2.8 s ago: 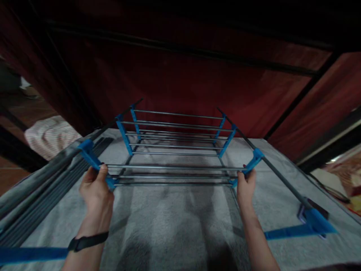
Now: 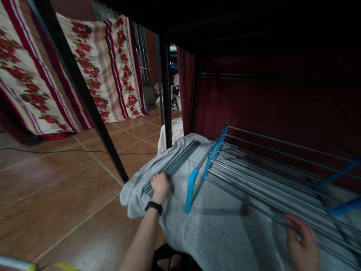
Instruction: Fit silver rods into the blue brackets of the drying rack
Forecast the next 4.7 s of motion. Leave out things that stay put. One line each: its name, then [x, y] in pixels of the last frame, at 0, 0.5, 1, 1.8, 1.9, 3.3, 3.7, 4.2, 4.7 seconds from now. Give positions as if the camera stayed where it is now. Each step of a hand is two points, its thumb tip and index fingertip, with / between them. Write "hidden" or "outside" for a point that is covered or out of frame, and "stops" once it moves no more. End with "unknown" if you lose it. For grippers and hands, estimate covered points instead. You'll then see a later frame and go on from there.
silver rod: [173, 165] [174, 165] [180, 115] outside [360, 239] [260, 216] [256, 215] [248, 211] [254, 217]
left hand: [164, 179]/[164, 178] [164, 177]/[166, 176] [172, 154]/[174, 162] [266, 223]/[256, 226] [263, 223]/[254, 226] [239, 209]/[242, 210] [240, 209]/[242, 209] [252, 215]/[252, 212] [253, 219]/[255, 216]
right hand: [289, 228]/[287, 219] [287, 228]/[284, 219] [295, 229]/[293, 221] outside outside outside outside outside outside

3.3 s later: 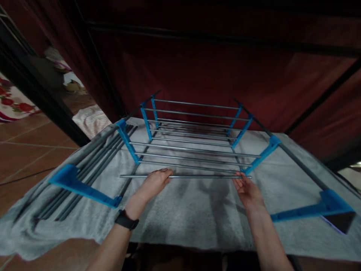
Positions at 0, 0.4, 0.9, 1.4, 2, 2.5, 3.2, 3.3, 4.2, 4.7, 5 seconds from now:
silver rod: [186, 176] [184, 177] [176, 177] [181, 179] [190, 177] [197, 175] [193, 176] [198, 178] [201, 181] [200, 180] [203, 178]
left hand: [169, 180]/[172, 179] [170, 179]/[174, 177] [178, 179]/[181, 176] [180, 182]/[184, 178] [184, 180]/[186, 179] [186, 177]/[187, 175] [153, 176]/[150, 172] [148, 174]/[146, 172] [147, 170]/[147, 170] stops
right hand: [241, 176]/[243, 174] [249, 177]/[249, 176] [241, 177]/[242, 175] [239, 176]/[241, 179] [235, 176]/[237, 178] [232, 175]/[235, 176] [230, 176]/[231, 176] [231, 177]/[232, 176] [224, 182]/[224, 181] [224, 182]/[226, 179] [227, 180]/[229, 178]

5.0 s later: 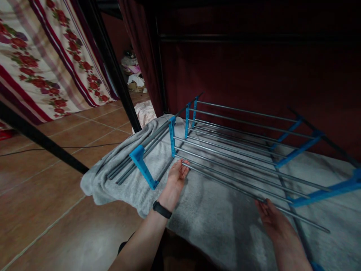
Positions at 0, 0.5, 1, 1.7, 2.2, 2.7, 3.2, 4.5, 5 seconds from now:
silver rod: [237, 189] [230, 186] [228, 185] [222, 183] [215, 180] [210, 177] [209, 177] [209, 177] [215, 179]
left hand: [182, 161]/[182, 161] [187, 164]/[187, 164] [204, 175]/[201, 173] [209, 177]/[205, 176] [208, 177]/[204, 176] [207, 175]/[202, 175] [213, 180]/[209, 178] [205, 174]/[204, 174] [202, 173]/[203, 173]
right hand: [266, 201]/[268, 200] [257, 200]/[262, 199] [252, 195]/[256, 196] [250, 195]/[251, 196] [255, 194]/[256, 197] [259, 196]/[262, 197] [257, 192]/[257, 197] [271, 195]/[271, 202] [269, 197]/[273, 203]

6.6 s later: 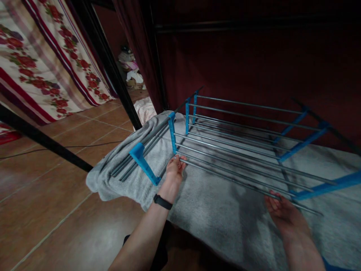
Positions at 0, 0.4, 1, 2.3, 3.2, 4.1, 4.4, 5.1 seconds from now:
silver rod: [237, 181] [237, 182] [233, 180] [208, 165] [205, 165] [209, 166] [215, 171] [226, 175]
left hand: [180, 157]/[179, 157] [182, 156]/[182, 157] [194, 163]/[193, 162] [204, 166]/[203, 163] [205, 164]/[204, 165] [203, 165]/[204, 163] [211, 168]/[210, 168] [180, 155]/[185, 155]
right hand: [278, 199]/[280, 196] [278, 197]/[280, 194] [271, 194]/[272, 191] [276, 185]/[275, 186] [275, 185]/[277, 189] [271, 185]/[272, 190] [263, 186]/[264, 188] [280, 195]/[282, 196]

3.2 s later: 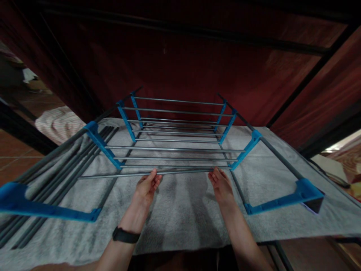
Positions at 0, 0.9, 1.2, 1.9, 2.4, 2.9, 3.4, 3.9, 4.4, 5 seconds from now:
silver rod: [155, 173] [160, 173] [167, 175] [179, 175] [179, 175] [168, 167] [122, 150] [194, 129] [175, 158] [170, 172]
left hand: [156, 172]/[155, 173] [155, 173]/[155, 171] [162, 174]/[161, 174] [122, 172]/[128, 171] [109, 171]/[117, 170] [142, 163]/[142, 161] [162, 167]/[159, 158] [151, 166]/[156, 155] [154, 170]/[160, 163] [162, 177]/[167, 171]
right hand: [215, 169]/[217, 171] [213, 169]/[215, 172] [209, 172]/[211, 173] [223, 174]/[223, 174] [225, 177]/[225, 175] [221, 176]/[222, 173] [191, 177]/[188, 181] [202, 172]/[200, 171] [210, 169]/[209, 167] [219, 167]/[219, 164]

